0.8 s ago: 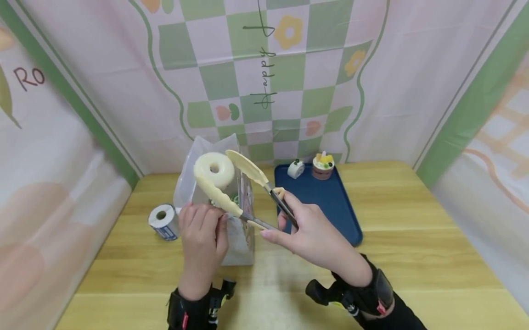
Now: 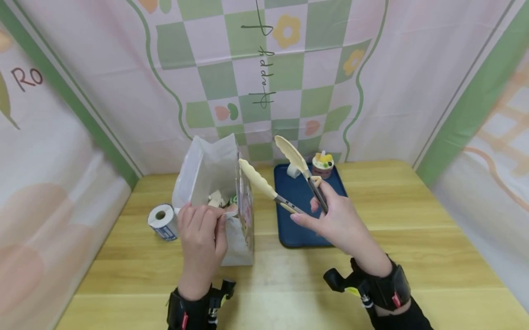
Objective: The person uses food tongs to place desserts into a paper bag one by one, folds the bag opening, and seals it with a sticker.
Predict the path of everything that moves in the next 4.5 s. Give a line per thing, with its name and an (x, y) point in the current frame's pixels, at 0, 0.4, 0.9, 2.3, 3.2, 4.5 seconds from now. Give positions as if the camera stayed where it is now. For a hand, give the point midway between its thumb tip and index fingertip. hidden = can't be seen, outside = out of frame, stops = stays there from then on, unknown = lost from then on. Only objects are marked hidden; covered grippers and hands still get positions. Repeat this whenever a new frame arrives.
cream-tipped metal food tongs: (293, 186) (311, 180) (317, 177) (333, 175) (333, 179) (332, 181)
right hand: (309, 204) (322, 194) (331, 196) (343, 187) stops

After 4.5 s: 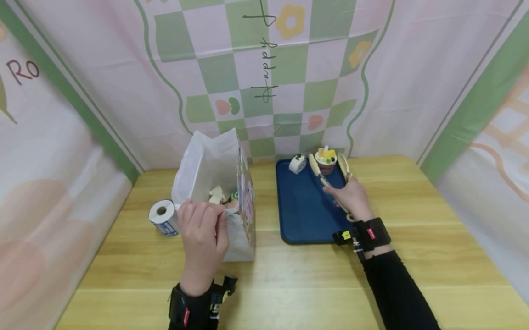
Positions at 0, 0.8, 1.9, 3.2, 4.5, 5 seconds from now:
cream-tipped metal food tongs: (335, 178) (333, 178) (334, 173) (323, 168) (302, 171) (295, 174)
fruit-topped cupcake: (326, 161) (327, 160) (326, 149) (307, 139) (279, 134) (269, 135)
right hand: (344, 183) (346, 184) (344, 180) (334, 183) (318, 192) (312, 198)

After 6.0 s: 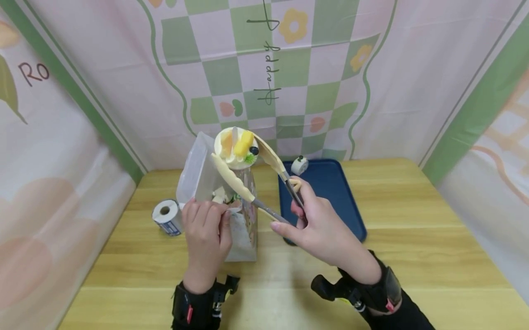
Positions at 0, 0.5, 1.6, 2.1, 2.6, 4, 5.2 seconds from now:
cream-tipped metal food tongs: (271, 191) (258, 192) (275, 181) (293, 178) (298, 176) (309, 171) (309, 175)
fruit-topped cupcake: (236, 148) (223, 153) (234, 183) stops
right hand: (286, 208) (275, 208) (291, 200) (308, 199) (312, 194) (318, 184) (322, 179)

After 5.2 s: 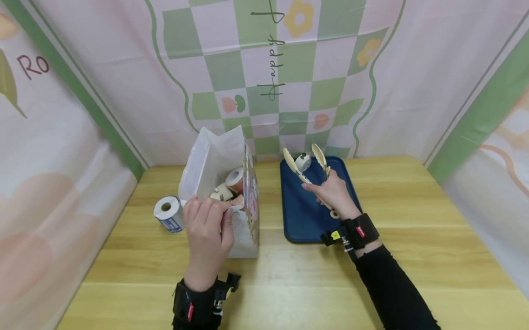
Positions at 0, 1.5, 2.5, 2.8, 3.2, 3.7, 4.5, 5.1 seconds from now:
cream-tipped metal food tongs: (312, 173) (314, 177) (317, 173) (317, 170) (317, 166) (312, 162) (297, 167) (277, 179)
small white cake with dark berry topping: (303, 162) (304, 162) (306, 153) (305, 146) (303, 137) (296, 131) (272, 129) (246, 141)
right hand: (325, 177) (327, 179) (326, 182) (327, 179) (326, 174) (324, 175) (309, 183) (292, 197)

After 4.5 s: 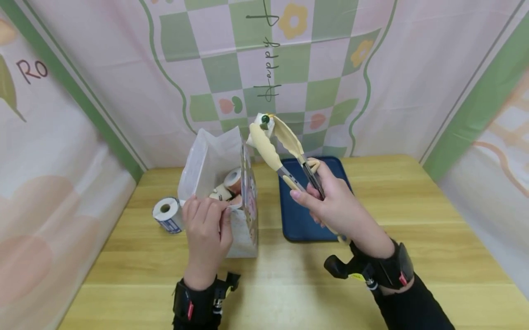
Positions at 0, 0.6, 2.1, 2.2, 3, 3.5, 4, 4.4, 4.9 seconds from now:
cream-tipped metal food tongs: (293, 166) (273, 178) (299, 183) (306, 185) (347, 177) (362, 173) (369, 178) (372, 185) (377, 191)
small white cake with dark berry topping: (262, 127) (238, 139) hidden hidden hidden hidden hidden hidden hidden
right hand: (304, 181) (288, 195) (313, 199) (320, 198) (358, 181) (367, 184) (373, 189) (379, 196) (383, 196)

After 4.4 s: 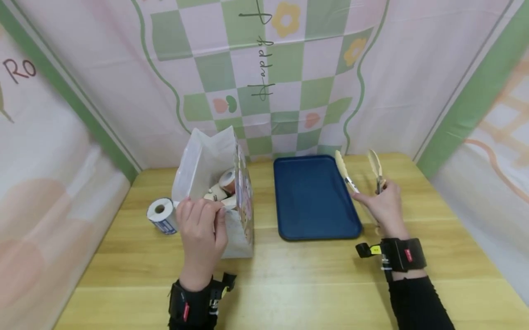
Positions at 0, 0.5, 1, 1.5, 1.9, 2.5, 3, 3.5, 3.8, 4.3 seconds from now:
cream-tipped metal food tongs: (364, 182) (369, 188) (369, 192) (367, 195) (366, 194) (374, 202) stops
cartoon-printed paper bag: (215, 192) (216, 192) (216, 194) (215, 194) (215, 194) (213, 196) (213, 198) (213, 198) (214, 199) (213, 203)
left hand: (231, 209) (232, 209) (231, 210) (231, 211) (230, 211) (231, 211) (235, 205) (228, 221) (231, 221) (228, 230)
right hand: (374, 194) (377, 194) (379, 196) (379, 198) (380, 198) (394, 187) (332, 160) (255, 151) (250, 150) (255, 156)

